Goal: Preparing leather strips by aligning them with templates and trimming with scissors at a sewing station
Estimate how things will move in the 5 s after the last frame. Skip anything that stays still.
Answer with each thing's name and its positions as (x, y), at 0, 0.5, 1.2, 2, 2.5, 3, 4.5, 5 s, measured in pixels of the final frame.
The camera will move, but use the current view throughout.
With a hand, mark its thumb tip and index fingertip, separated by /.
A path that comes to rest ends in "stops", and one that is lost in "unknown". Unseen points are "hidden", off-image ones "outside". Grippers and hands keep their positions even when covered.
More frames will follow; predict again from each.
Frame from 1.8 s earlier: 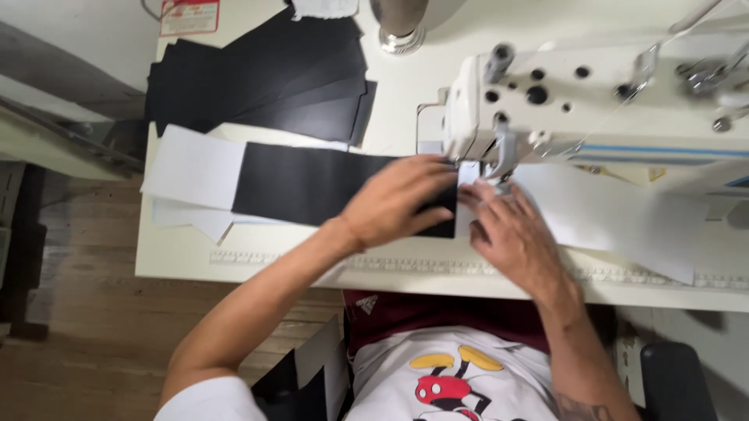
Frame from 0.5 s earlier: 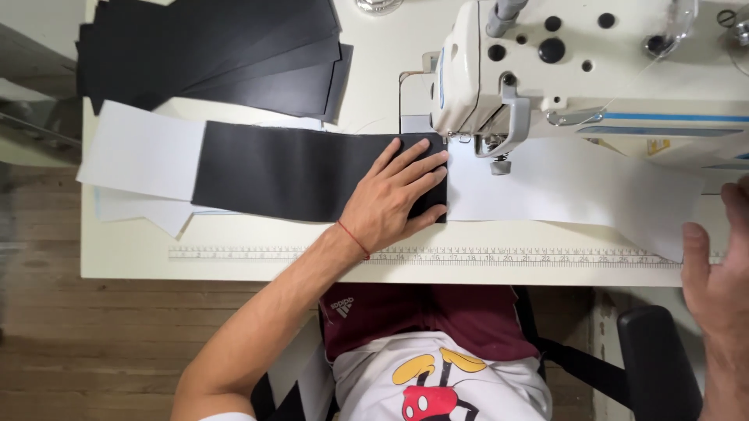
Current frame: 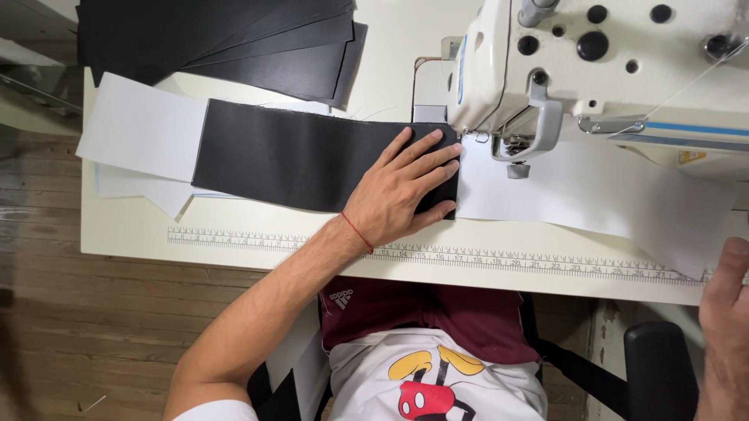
black leather strip with white end panels: (330, 164) (331, 162) (334, 159) (334, 147) (337, 140) (337, 128) (339, 105) (340, 95)
left hand: (456, 202)/(458, 166) (456, 204)/(459, 167) (459, 198)/(461, 155) (459, 184)/(460, 142) (459, 177)/(460, 136) (460, 168)/(456, 129) (457, 136)/(466, 92) (456, 133)/(462, 99)

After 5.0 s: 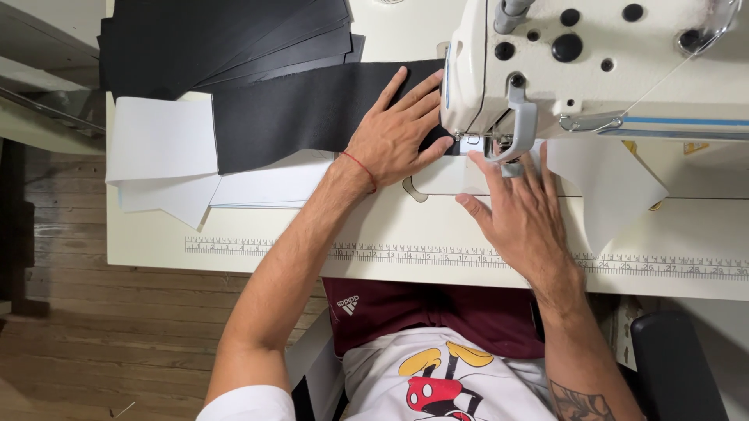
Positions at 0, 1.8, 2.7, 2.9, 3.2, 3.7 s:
black leather strip with white end panels: (337, 108) (334, 97) (331, 104) (316, 115) (312, 114) (327, 180)
gold-handled scissors: (607, 201) (607, 201) (613, 191) (619, 186) (622, 201) (607, 241)
left hand: (451, 138)/(455, 104) (444, 122)/(452, 92) (441, 76)/(447, 54) (434, 51)/(442, 51) (418, 63)/(430, 44) (380, 120)/(383, 80)
right hand: (457, 198)/(474, 150) (701, 212)/(730, 183) (604, 197)/(630, 209) (611, 206)/(636, 212) (610, 233)/(672, 226) (607, 305)/(621, 252)

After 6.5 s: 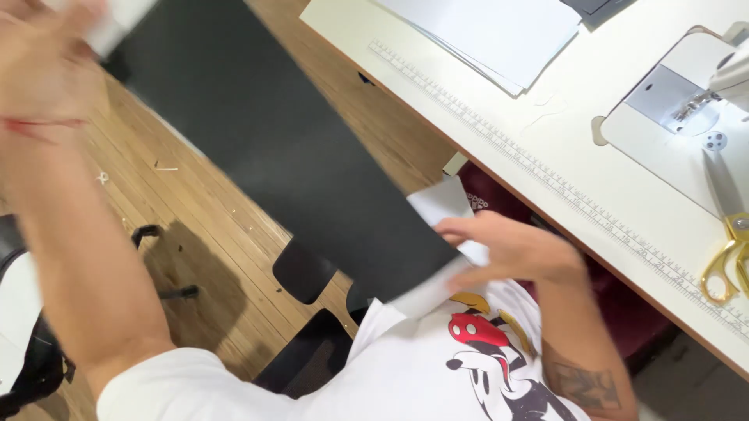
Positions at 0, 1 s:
black leather strip with white end panels: (281, 146) (350, 223)
left hand: (139, 29)/(108, 2) (306, 235)/(318, 216)
right hand: (446, 284)/(437, 248) (400, 241)/(396, 219)

